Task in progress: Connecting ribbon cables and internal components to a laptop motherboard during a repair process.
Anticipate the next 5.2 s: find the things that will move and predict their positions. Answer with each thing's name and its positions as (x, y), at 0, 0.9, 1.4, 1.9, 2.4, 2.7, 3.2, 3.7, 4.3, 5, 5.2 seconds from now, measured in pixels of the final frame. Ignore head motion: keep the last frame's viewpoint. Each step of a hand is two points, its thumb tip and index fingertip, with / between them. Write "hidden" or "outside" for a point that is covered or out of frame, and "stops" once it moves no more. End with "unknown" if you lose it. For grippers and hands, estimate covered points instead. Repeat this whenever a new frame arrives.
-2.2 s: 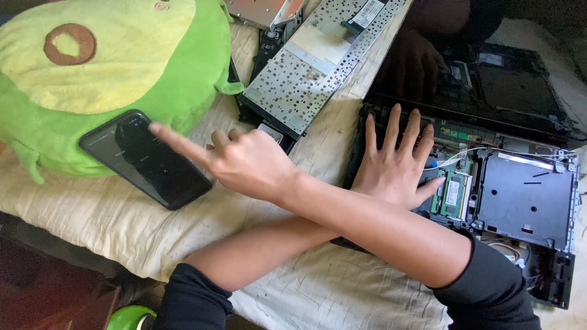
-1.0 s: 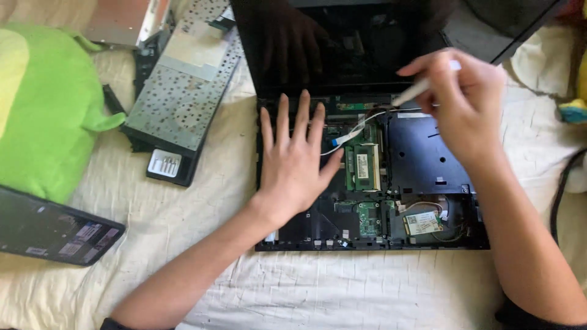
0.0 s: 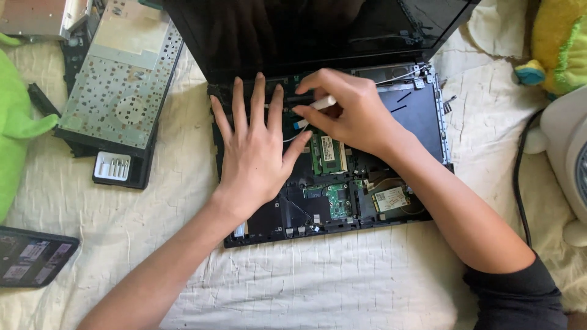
white plastic pry tool: (319, 105) (368, 72) (342, 108) (376, 96) (374, 105) (366, 113) (363, 120) (357, 128) (377, 104) (369, 102) (368, 102)
right hand: (297, 110)/(302, 92) (335, 64)/(350, 54) (321, 113)/(338, 112) (361, 95)/(370, 99) (359, 98)/(371, 107) (350, 110)/(361, 112) (339, 124)/(352, 123) (334, 130)/(350, 128) (355, 102)/(360, 104) (352, 102)/(351, 102) (351, 102)/(350, 102)

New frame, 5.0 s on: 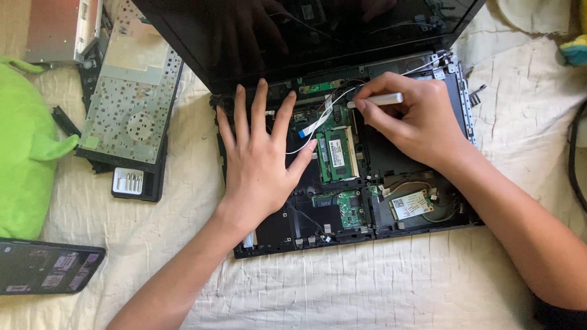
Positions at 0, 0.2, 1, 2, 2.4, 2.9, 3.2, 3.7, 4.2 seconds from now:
left hand: (314, 141)/(292, 95) (314, 141)/(292, 94) (337, 161)/(344, 123) (328, 160)/(333, 126) stops

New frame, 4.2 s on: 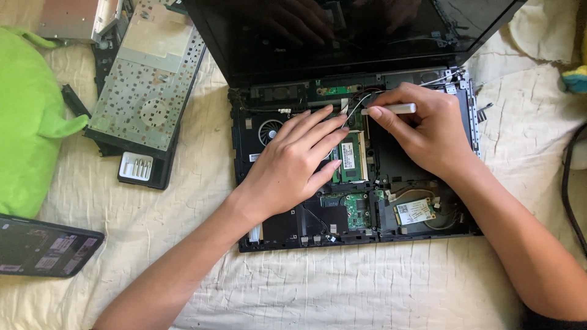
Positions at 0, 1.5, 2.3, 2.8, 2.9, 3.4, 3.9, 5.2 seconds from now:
white plastic pry tool: (391, 109) (392, 115) (395, 111) (395, 110) (395, 108) (394, 110) (387, 121) (384, 122)
white ribbon cable with blue tip: (343, 109) (343, 109) (343, 109) (343, 109) (344, 111) (339, 114) (328, 115) (334, 125)
thin white antenna wire: (360, 102) (360, 102) (360, 102) (360, 102) (360, 102) (362, 99) (346, 101) (356, 103)
left hand: (339, 161)/(347, 130) (338, 162)/(348, 126) (338, 158)/(350, 132) (336, 150)/(347, 127) (331, 142)/(344, 122) (327, 137)/(335, 121) (315, 135)/(324, 127) (319, 138)/(325, 130)
right hand: (369, 110)/(372, 107) (369, 113)/(373, 114) (374, 104)/(373, 111) (375, 105)/(371, 111) (375, 102)/(370, 109) (373, 109)/(376, 112) (365, 120)/(371, 114) (364, 121)/(370, 117)

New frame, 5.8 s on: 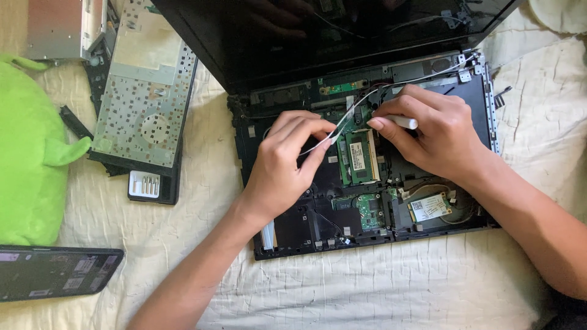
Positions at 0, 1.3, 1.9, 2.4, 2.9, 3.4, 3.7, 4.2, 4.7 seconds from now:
white plastic pry tool: (396, 121) (397, 124) (397, 125) (398, 126) (398, 128) (402, 124) (401, 124) (406, 124) (401, 134)
left hand: (331, 139)/(332, 129) (316, 132)/(313, 133) stops
right hand: (373, 119)/(379, 116) (373, 121)/(385, 122) (372, 123)/(387, 125) (374, 122)/(387, 126) (373, 124)/(390, 129) (375, 121)/(388, 124) (376, 121)/(389, 124) (379, 118)/(394, 127) (371, 129)/(393, 137)

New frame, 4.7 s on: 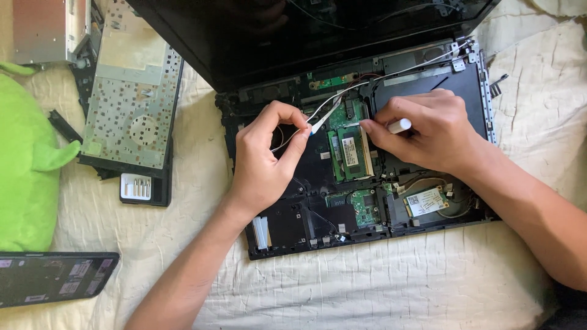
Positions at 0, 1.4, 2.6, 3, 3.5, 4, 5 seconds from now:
white plastic pry tool: (393, 127) (395, 126) (383, 111) (375, 108) stops
left hand: (305, 128)/(303, 131) (306, 128)/(303, 131) (299, 123)/(297, 127) (298, 120)/(296, 132) (299, 122)/(297, 129) (300, 124)/(299, 130) (316, 132)/(313, 125)
right hand: (363, 123)/(385, 130) (365, 121)/(387, 128) (358, 122)/(363, 105) (354, 118)/(357, 103) stops

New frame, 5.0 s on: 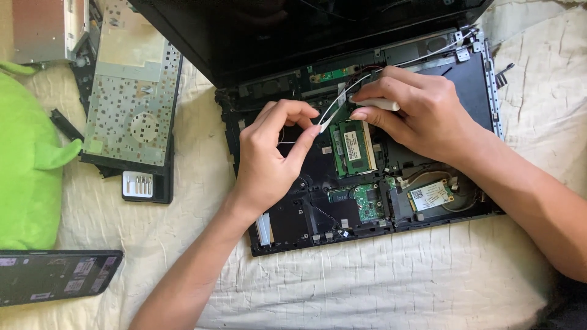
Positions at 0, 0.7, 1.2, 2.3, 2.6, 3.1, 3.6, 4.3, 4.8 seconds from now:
white ribbon cable with blue tip: (330, 118) (329, 120) (330, 119) (321, 112) (319, 112) (333, 112) (335, 104) (326, 106) (327, 108)
left hand: (317, 126)/(313, 119) (333, 139)/(324, 115) (316, 130)/(314, 133) (299, 125)/(299, 128) (296, 125)/(298, 126) (318, 131)/(326, 128) (319, 128)/(328, 114) (333, 141)/(319, 112) (311, 124)/(319, 116)
right hand: (354, 114)/(359, 98) (356, 105)/(365, 100) (361, 100)/(360, 92) (353, 110)/(352, 97) (352, 111)/(356, 102) (354, 104)/(349, 97) (354, 106)/(348, 100) (355, 103)/(348, 91) (354, 108)/(348, 97)

